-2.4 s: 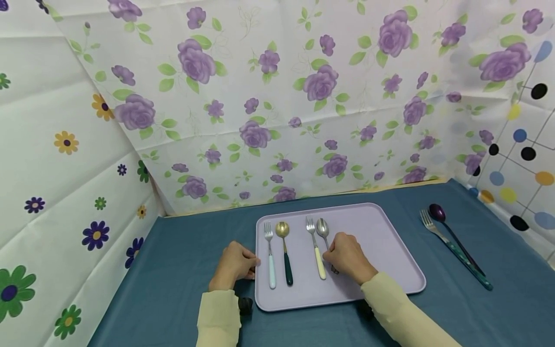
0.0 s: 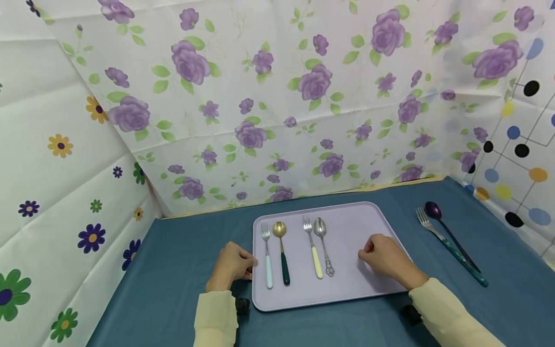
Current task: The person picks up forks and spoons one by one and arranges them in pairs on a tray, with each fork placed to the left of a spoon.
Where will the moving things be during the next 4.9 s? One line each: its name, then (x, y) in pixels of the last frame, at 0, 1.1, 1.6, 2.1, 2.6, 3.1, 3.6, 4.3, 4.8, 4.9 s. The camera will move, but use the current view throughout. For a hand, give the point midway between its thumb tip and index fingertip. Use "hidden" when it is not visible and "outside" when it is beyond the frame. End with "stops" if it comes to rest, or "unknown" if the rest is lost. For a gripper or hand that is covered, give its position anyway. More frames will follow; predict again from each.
right hand: (357, 252) (391, 248) (404, 250) (422, 249) (438, 252) (445, 251) (448, 254) (446, 255) (438, 254) (437, 255)

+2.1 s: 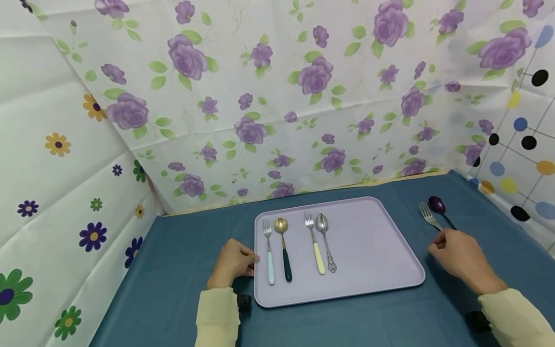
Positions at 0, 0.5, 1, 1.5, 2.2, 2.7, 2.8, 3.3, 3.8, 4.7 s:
green-handled fork: (441, 228) (441, 228) (441, 228) (453, 243) (450, 243) (444, 241) (443, 242) (439, 240) (432, 238) (421, 234)
right hand: (426, 245) (441, 248) (448, 247) (452, 250) (450, 250) (442, 250) (440, 251) (436, 251) (426, 250) (415, 246)

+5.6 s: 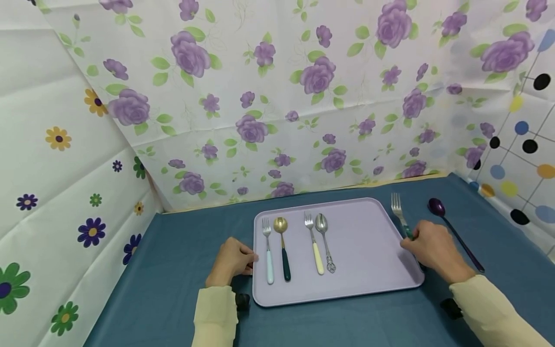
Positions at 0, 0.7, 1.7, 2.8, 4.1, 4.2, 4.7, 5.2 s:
green-handled fork: (408, 233) (395, 232) (381, 232) (365, 230) (360, 232) stops
right hand: (404, 243) (390, 240) (376, 239) (361, 237) (356, 237) (355, 237) (357, 236) (359, 240)

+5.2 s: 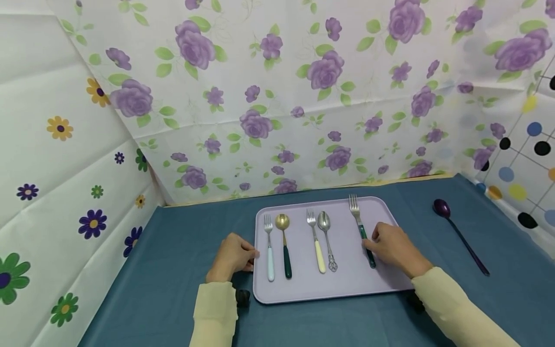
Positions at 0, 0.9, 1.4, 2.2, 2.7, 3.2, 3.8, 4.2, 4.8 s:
right hand: (362, 239) (359, 241) (383, 236) (432, 238) (451, 241) (459, 244) (454, 251) (451, 252) (449, 253)

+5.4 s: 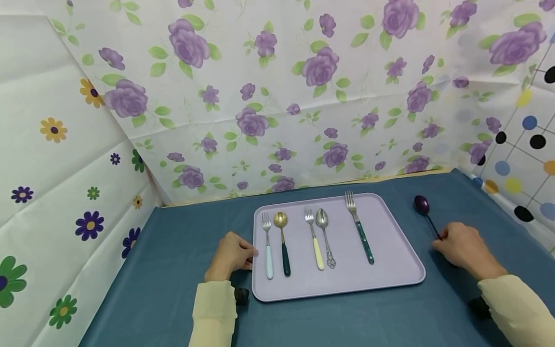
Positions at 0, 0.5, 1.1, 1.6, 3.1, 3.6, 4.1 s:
long purple spoon: (438, 234) (414, 230) (395, 228) (385, 229) (372, 229) stops
right hand: (428, 243) (408, 238) (389, 237) (381, 239) (369, 239) stops

